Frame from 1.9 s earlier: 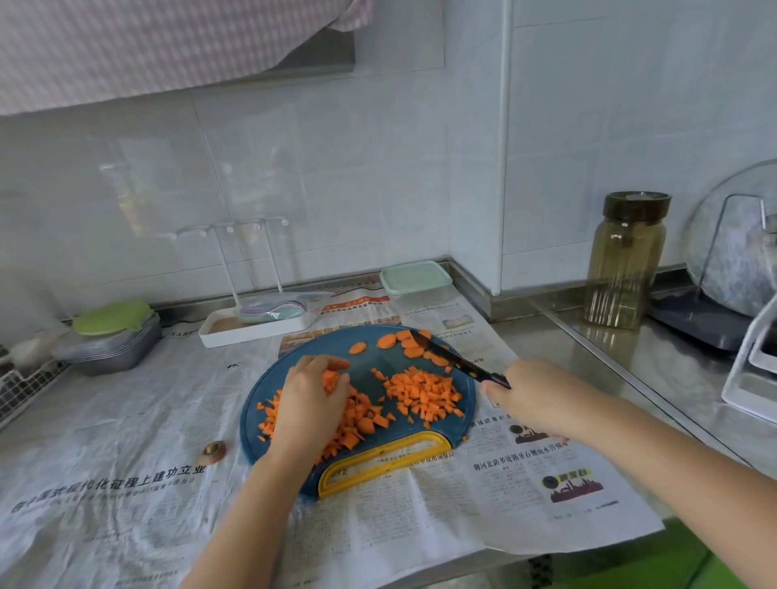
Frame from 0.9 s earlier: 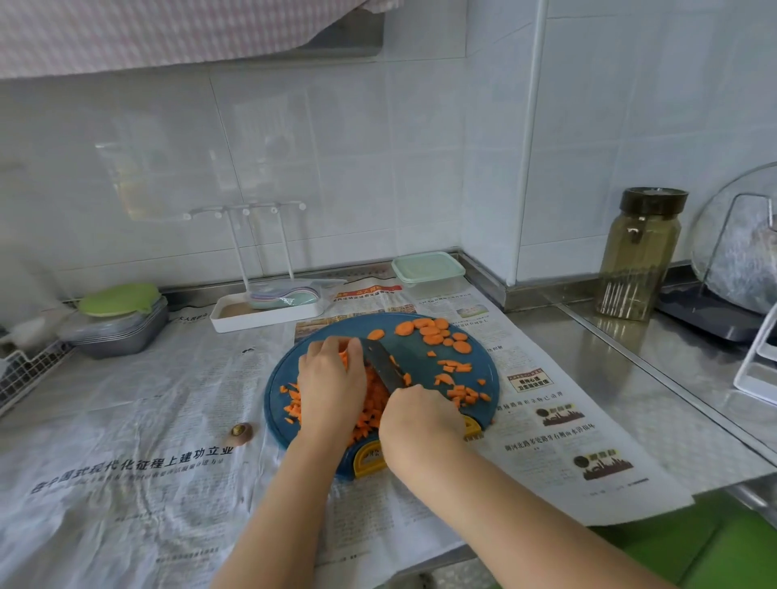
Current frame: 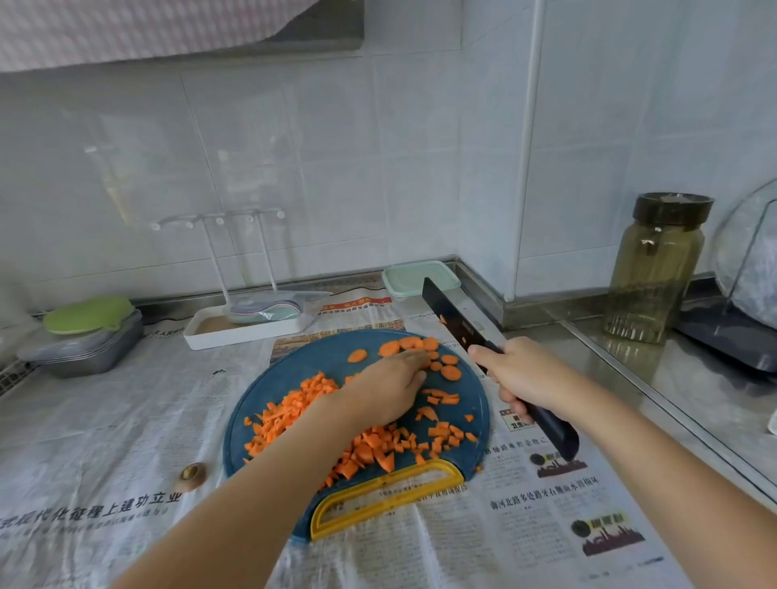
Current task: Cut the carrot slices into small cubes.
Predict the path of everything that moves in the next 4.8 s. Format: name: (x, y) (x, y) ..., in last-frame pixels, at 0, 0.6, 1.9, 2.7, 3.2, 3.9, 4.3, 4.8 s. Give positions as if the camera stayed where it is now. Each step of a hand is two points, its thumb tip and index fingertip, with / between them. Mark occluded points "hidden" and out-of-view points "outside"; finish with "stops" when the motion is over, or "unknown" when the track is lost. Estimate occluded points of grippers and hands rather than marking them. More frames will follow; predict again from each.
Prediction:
black kitchen knife: (481, 350) (496, 433) (497, 416) (406, 437) (429, 415) (429, 378) (416, 385) (431, 408)
pile of diced carrot: (338, 427) (338, 427) (338, 427) (336, 436) (317, 427) (336, 434) stops
left hand: (424, 369)/(430, 349) (412, 365)/(410, 353) (431, 367)/(426, 372) (327, 327)/(339, 322) (394, 409)/(414, 381) (383, 404)/(379, 336) (364, 408)/(363, 349) (332, 397)/(357, 343)
right hand: (468, 349)/(489, 380) (483, 425)/(516, 476) (488, 406)/(513, 452) (405, 441)/(433, 462) (418, 412)/(436, 411) (420, 341)/(436, 406) (403, 345)/(420, 406) (419, 374)/(449, 428)

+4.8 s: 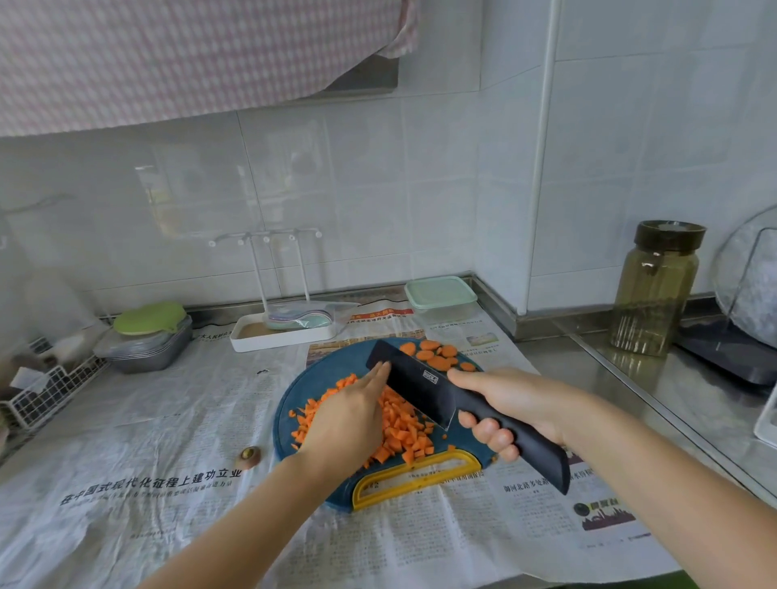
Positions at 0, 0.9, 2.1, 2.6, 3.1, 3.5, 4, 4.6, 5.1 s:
black kitchen knife: (454, 401) (486, 353) (490, 351) (491, 350) stops
bunch of round carrot slices: (435, 355) (436, 355) (442, 365) (448, 372) (440, 379) (447, 376) (445, 384) stops
left hand: (367, 392)/(389, 347) (415, 353)/(410, 340) (428, 352)/(426, 351) (458, 382)/(445, 375) (433, 346)/(428, 335) (448, 360)/(440, 353) (461, 391)/(456, 371) (447, 343)/(445, 338) (457, 374)/(450, 367)
right hand: (444, 373)/(469, 417) (473, 353)/(503, 370) (477, 349)/(507, 370) (479, 348)/(509, 369) (477, 347)/(507, 367) stops

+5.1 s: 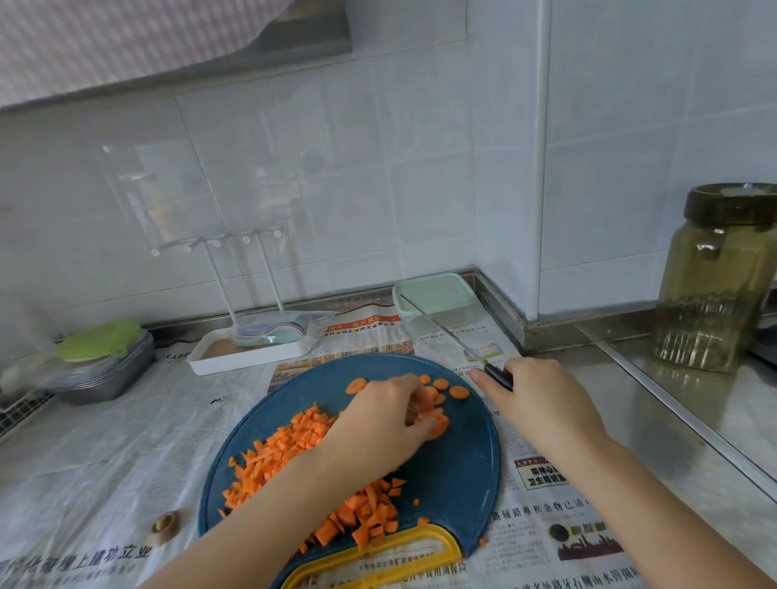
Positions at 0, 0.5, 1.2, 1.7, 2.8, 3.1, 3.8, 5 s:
bunch of round carrot slices: (431, 420) (432, 423) (432, 423) (432, 423) (434, 422) (439, 436) stops
left hand: (438, 409)/(431, 399) (363, 379)/(350, 373) (394, 370)/(388, 365) (394, 366)/(389, 363) (444, 437)/(441, 412) (454, 456)/(447, 418) (434, 395)/(432, 385) (467, 392)/(466, 376)

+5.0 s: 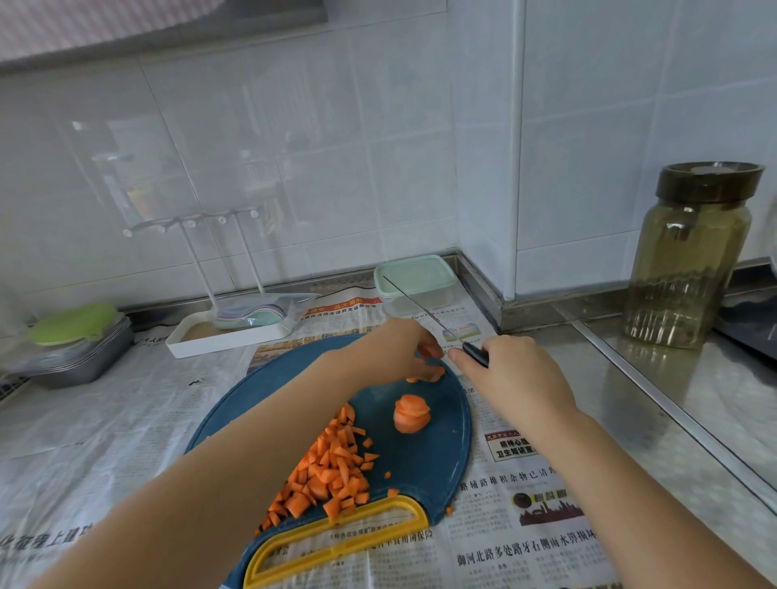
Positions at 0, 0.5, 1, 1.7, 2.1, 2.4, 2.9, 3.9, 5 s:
black kitchen knife: (466, 347) (463, 349) (464, 350) (494, 375) (485, 415) (504, 404) (470, 427) (471, 436) (469, 426)
left hand: (443, 371)/(443, 355) (409, 355)/(419, 361) (416, 366)/(416, 386) (425, 398)/(418, 401) (423, 398)/(410, 396) (420, 378)/(414, 403) (416, 396)/(408, 407) (414, 396)/(407, 407) (410, 396)/(396, 401)
right hand: (451, 342)/(484, 376) (446, 345)/(484, 377) (448, 346)/(491, 377) (479, 376)/(527, 420) (480, 401)/(510, 460) (493, 389)/(524, 444) (464, 400)/(495, 463) (444, 405)/(484, 457) (446, 392)/(483, 446)

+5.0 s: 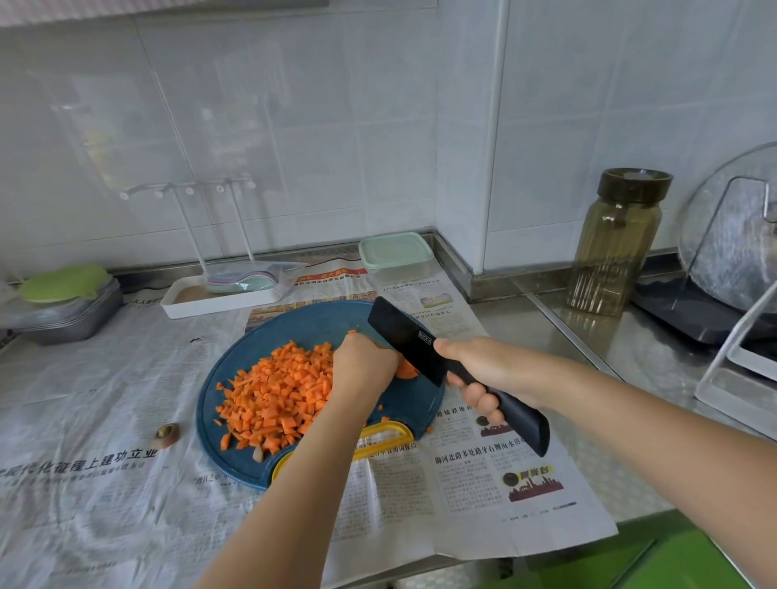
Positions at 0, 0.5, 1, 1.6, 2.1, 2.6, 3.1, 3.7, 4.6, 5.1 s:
black kitchen knife: (447, 366) (430, 373) (446, 375) (466, 353) (479, 343) (480, 341) (482, 342) (480, 343) (481, 384) (475, 388)
left hand: (396, 349)/(383, 354) (392, 351)/(383, 358) (396, 360)/(386, 366) (409, 332)/(405, 333) (436, 364)/(424, 344) (426, 351)/(430, 348) (422, 348)/(424, 343) (418, 342)/(420, 343) (423, 353)/(400, 357) (420, 354)/(405, 355)
right hand: (429, 342)/(457, 379) (416, 356)/(439, 395) (431, 348)/(451, 391) (453, 329)/(476, 373) (468, 323)/(489, 363) (469, 323)/(491, 364) (472, 321)/(496, 361) (468, 323)/(492, 361) (469, 362)/(501, 411) (467, 366)/(494, 409)

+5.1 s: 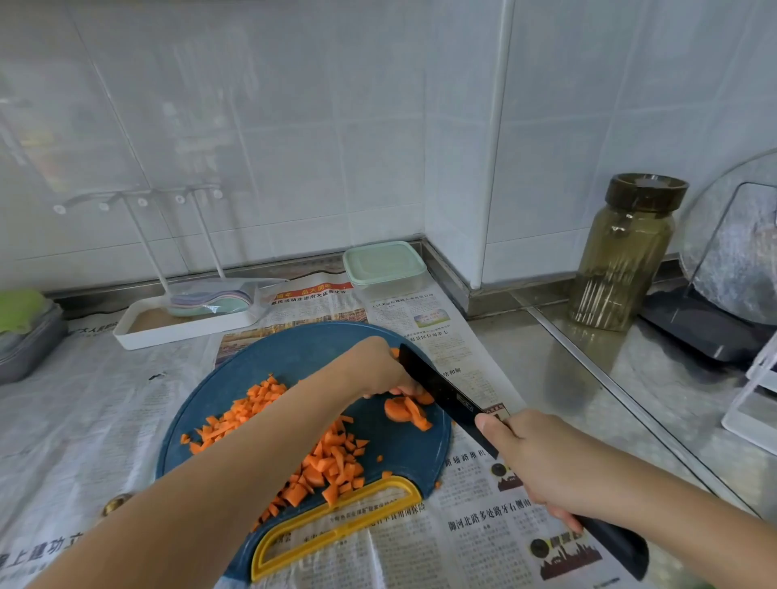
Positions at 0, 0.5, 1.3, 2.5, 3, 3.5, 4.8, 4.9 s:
black kitchen knife: (492, 435) (499, 429) (491, 445) (451, 427) (533, 377) (544, 357) (469, 348) (459, 342)
left hand: (420, 386)/(403, 390) (420, 390)/(399, 403) (423, 393)/(398, 394) (417, 404)/(399, 406) (454, 377)/(445, 375) (473, 414)/(461, 405) (377, 360)/(398, 342) (375, 360)/(392, 337)
right hand: (480, 408)/(516, 461) (479, 397)/(511, 454) (473, 409)/(505, 470) (444, 414)/(472, 471) (510, 350)/(545, 403) (526, 330)/(554, 382) (453, 332)/(483, 373) (443, 326)/(471, 368)

